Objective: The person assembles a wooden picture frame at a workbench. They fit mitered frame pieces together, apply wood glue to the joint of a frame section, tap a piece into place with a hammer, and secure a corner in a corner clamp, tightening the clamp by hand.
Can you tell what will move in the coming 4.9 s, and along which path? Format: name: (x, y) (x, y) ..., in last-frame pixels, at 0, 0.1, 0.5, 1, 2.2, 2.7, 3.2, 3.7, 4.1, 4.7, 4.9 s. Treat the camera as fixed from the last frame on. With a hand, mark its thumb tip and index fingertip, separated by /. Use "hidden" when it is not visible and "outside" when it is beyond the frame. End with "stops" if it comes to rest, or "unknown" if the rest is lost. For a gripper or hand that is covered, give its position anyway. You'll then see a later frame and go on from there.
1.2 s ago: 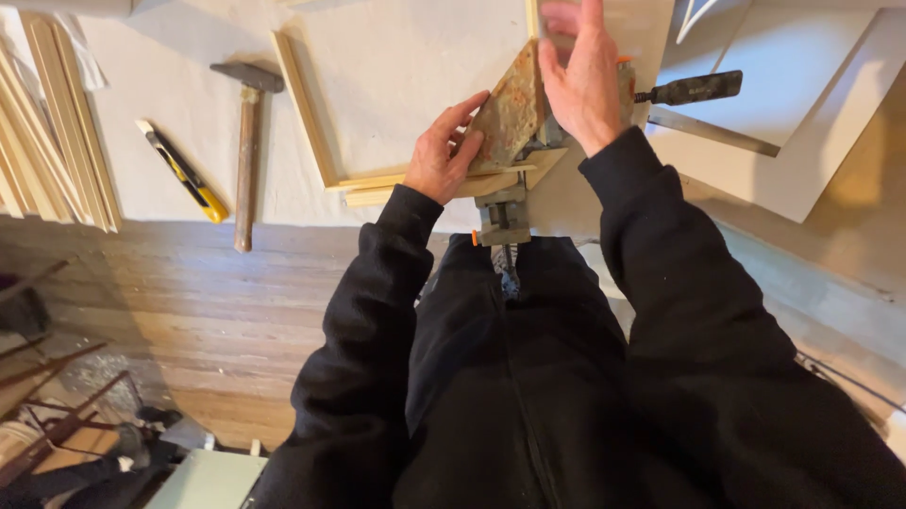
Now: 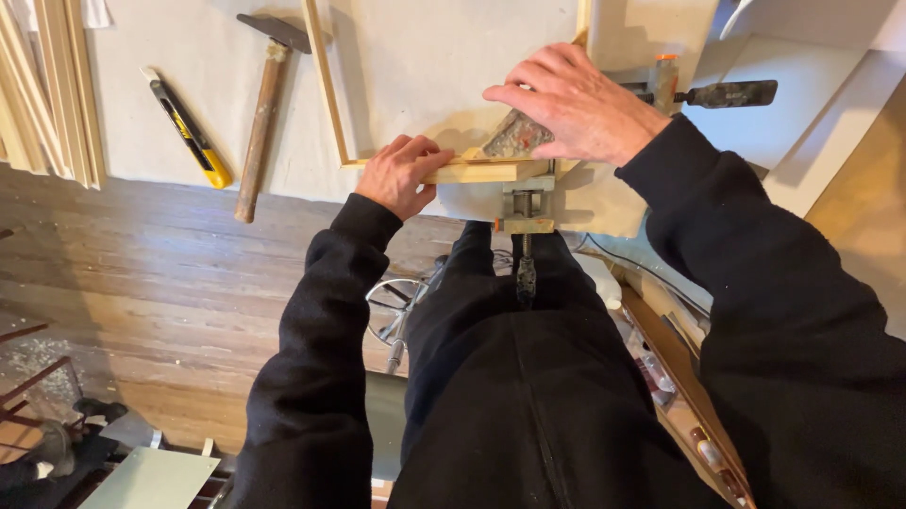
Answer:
L-shaped wooden frame section: (583, 14) (583, 14) (583, 14) (583, 14) (583, 14) (583, 14) (583, 14) (583, 14) (583, 14) outside outside
short wooden spacer block: (474, 173) (472, 172) (484, 169) (498, 168) (519, 166) (524, 163) (526, 170) (537, 160) (543, 161) (442, 179) (442, 179)
black clamp screw handle: (525, 280) (525, 280) (525, 280) (525, 280) (521, 282) (521, 284) (522, 292) (523, 269) (530, 273) (510, 291) (510, 291)
left hand: (428, 185)/(451, 154) (430, 185)/(450, 153) (465, 188)/(490, 167) (501, 192)/(537, 162) (507, 187)/(532, 165) (509, 190)/(532, 166) (510, 189)/(532, 167) (515, 189)/(536, 168) (524, 184)/(546, 160) (534, 198)/(563, 148) (534, 198)/(563, 149)
right hand: (535, 162)/(491, 92) (536, 161)/(494, 89) (530, 140)/(504, 83) (537, 127)/(515, 91) (528, 280)/(514, 287) (532, 280)/(510, 284) (535, 287)/(517, 283) (519, 268)/(516, 265) (525, 283)/(541, 256) outside outside

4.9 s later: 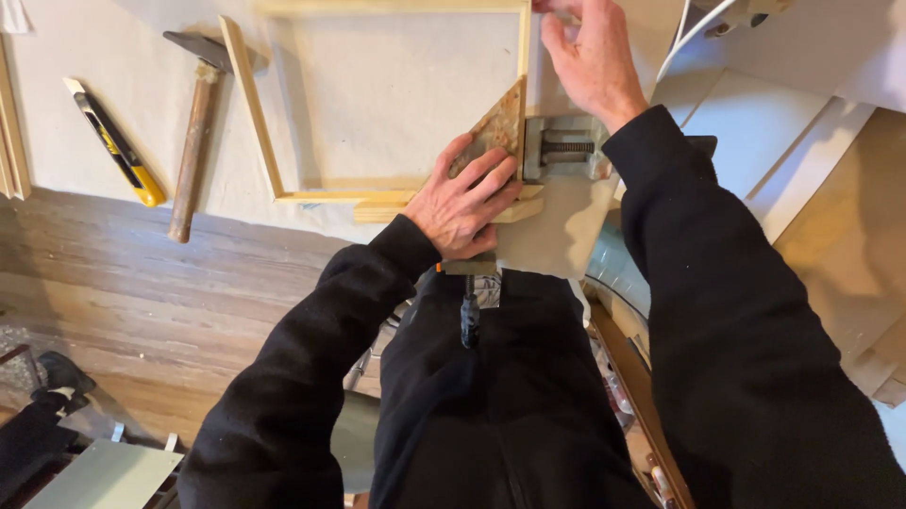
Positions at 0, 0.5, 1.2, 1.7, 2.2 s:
black clamp screw handle: (701, 147) (676, 137) (652, 126) (642, 136) (657, 124)
right hand: (550, 13)/outside (543, 22)/outside (646, 137)/(655, 128) (655, 138)/(653, 128) (653, 163)/(655, 131)

